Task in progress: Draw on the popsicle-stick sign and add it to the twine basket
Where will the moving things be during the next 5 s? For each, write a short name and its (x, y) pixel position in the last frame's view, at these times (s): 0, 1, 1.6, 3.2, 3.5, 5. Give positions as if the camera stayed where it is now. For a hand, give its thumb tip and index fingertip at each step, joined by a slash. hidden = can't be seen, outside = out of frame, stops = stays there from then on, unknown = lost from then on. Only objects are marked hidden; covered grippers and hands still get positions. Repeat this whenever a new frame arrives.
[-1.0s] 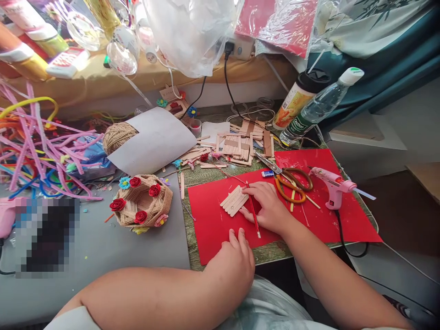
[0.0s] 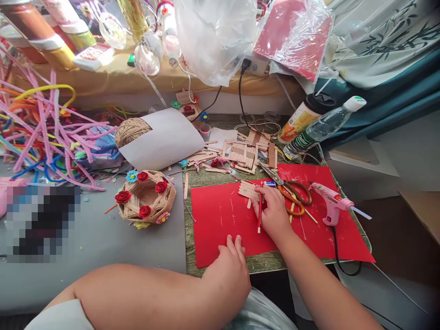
red pencil: (261, 209) (236, 213) (237, 213) (221, 204) (223, 204) (225, 213)
left hand: (239, 270)/(245, 252) (240, 273)/(243, 259) (240, 273)/(245, 263) (239, 277)/(246, 270) (238, 280)/(246, 274) (237, 284)/(243, 277)
right hand: (255, 199)/(255, 190) (216, 208)/(213, 213) (216, 209)/(216, 217) (199, 204)/(203, 211) (202, 205)/(206, 212) (201, 213)/(206, 220)

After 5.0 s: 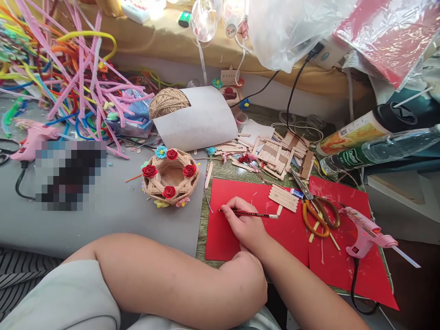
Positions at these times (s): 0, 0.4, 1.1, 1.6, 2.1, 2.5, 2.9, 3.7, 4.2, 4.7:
popsicle-stick sign: (283, 198) (283, 198) (283, 198) (283, 198) (285, 200) (280, 203) (276, 206) (313, 209) (305, 208) (298, 209)
red pencil: (250, 214) (254, 212) (256, 223) (305, 218) (291, 213) (287, 213) (283, 217) (326, 224) (318, 221) (312, 224)
red paper sheet: (255, 222) (255, 222) (255, 222) (255, 222) (255, 222) (255, 222) (256, 223) (270, 226) (266, 234) (266, 234)
twine basket with flowers: (170, 177) (170, 177) (170, 177) (170, 177) (170, 177) (170, 177) (170, 177) (170, 177) (170, 175) (155, 169)
left hand: (242, 285)/(248, 280) (244, 283)/(252, 279) (246, 277)/(250, 269) (249, 274)/(256, 260) (248, 286)/(258, 261) (224, 288)/(231, 262) (225, 272)/(219, 232) (242, 253)/(230, 218) (186, 218)/(179, 190) (177, 199)/(174, 167)
right hand: (224, 207)/(227, 215) (230, 202)/(232, 211) (238, 218)/(238, 218) (286, 206)/(283, 200) (285, 208)/(290, 198) (278, 214)/(284, 200) (279, 217)/(280, 203) (317, 222)/(320, 208) (314, 219)/(316, 206) (305, 219)/(308, 206)

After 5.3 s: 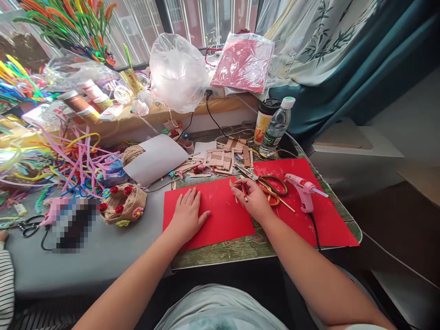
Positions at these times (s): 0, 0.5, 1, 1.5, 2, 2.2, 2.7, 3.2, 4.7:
popsicle-stick sign: (238, 188) (237, 187) (227, 198) (203, 203) (201, 202) (201, 202) (201, 201) stops
red pencil: (244, 192) (248, 190) (234, 203) (235, 187) (233, 185) (232, 186) (233, 185) (229, 192) (227, 201)
left hand: (212, 213)/(204, 194) (247, 250)/(247, 223) (232, 270)/(237, 243) (234, 248)/(234, 228) (230, 235)/(226, 211) (227, 234)/(226, 214) (220, 236)/(222, 220) (220, 239)/(224, 223) (225, 239)/(225, 220)
right hand: (234, 188)/(236, 185) (236, 186)/(237, 184) (223, 202)/(223, 192) (222, 180)/(222, 180) (220, 181)/(221, 181) (219, 181)/(221, 181) (220, 180)/(222, 180) (216, 189)/(217, 188) (211, 198)/(214, 202)

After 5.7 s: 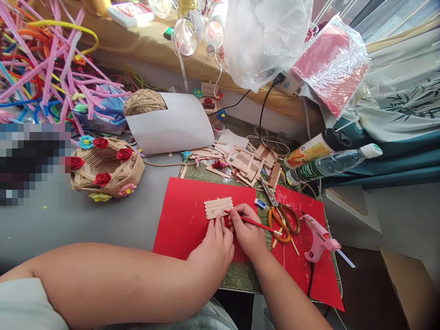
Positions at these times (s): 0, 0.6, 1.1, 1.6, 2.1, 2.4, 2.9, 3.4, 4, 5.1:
red pencil: (254, 223) (256, 219) (255, 222) (254, 222) (260, 220) (271, 218) (270, 221) (269, 221) (256, 206) (264, 209)
left hand: (224, 261)/(230, 237) (225, 260)/(230, 237) (225, 262)/(230, 236) (225, 261)/(231, 236) (225, 262)/(230, 237) (226, 261)/(230, 238) (228, 262)/(232, 239) (227, 256)/(231, 236) (226, 246)/(228, 216) (220, 264)/(231, 241)
right hand: (232, 211)/(232, 216) (234, 210)/(233, 216) (233, 210)/(232, 216) (232, 210)/(231, 216) (241, 207)/(237, 209) (249, 204)/(247, 205) (248, 208)/(247, 209) (247, 208)/(244, 208) (239, 196)/(238, 201) (246, 198)/(245, 199)

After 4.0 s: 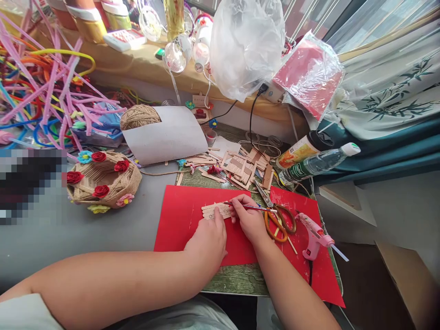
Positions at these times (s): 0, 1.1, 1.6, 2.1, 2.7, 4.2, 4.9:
red pencil: (251, 207) (259, 210) (247, 230) (246, 232) (246, 231) (259, 227) (257, 226)
left hand: (225, 249)/(225, 219) (220, 267)/(230, 243) (216, 269)/(228, 248) (218, 267)/(227, 249) (216, 265)/(228, 247) (216, 272)/(225, 246) (214, 273)/(225, 246)
right hand: (234, 199)/(234, 204) (241, 200)/(240, 201) (224, 223)/(223, 226) (225, 222)/(224, 226) (224, 221)/(224, 227) (235, 214)/(237, 221) (235, 213)/(235, 221)

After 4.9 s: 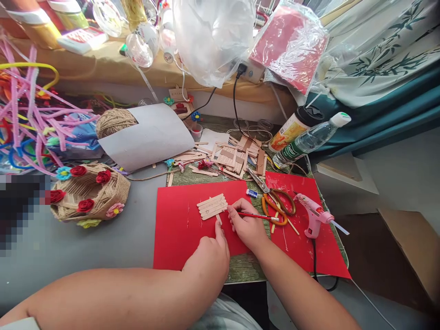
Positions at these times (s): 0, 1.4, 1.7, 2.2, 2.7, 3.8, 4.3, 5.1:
red pencil: (252, 215) (258, 210) (262, 209) (257, 210) (256, 209) (262, 209) (238, 198) (228, 198)
left hand: (217, 268)/(225, 240) (227, 269)/(227, 233) (232, 250)/(225, 221) (226, 244)/(223, 214) (225, 247)/(223, 215) (225, 246)/(224, 216) (222, 245)/(219, 216) (213, 242)/(215, 215)
right hand: (229, 207)/(231, 214) (235, 202)/(236, 209) (238, 200)/(238, 208) (235, 201)/(237, 210) (234, 200)/(236, 210) (236, 199)/(237, 206) (216, 196)/(217, 199) (209, 197)/(213, 204)

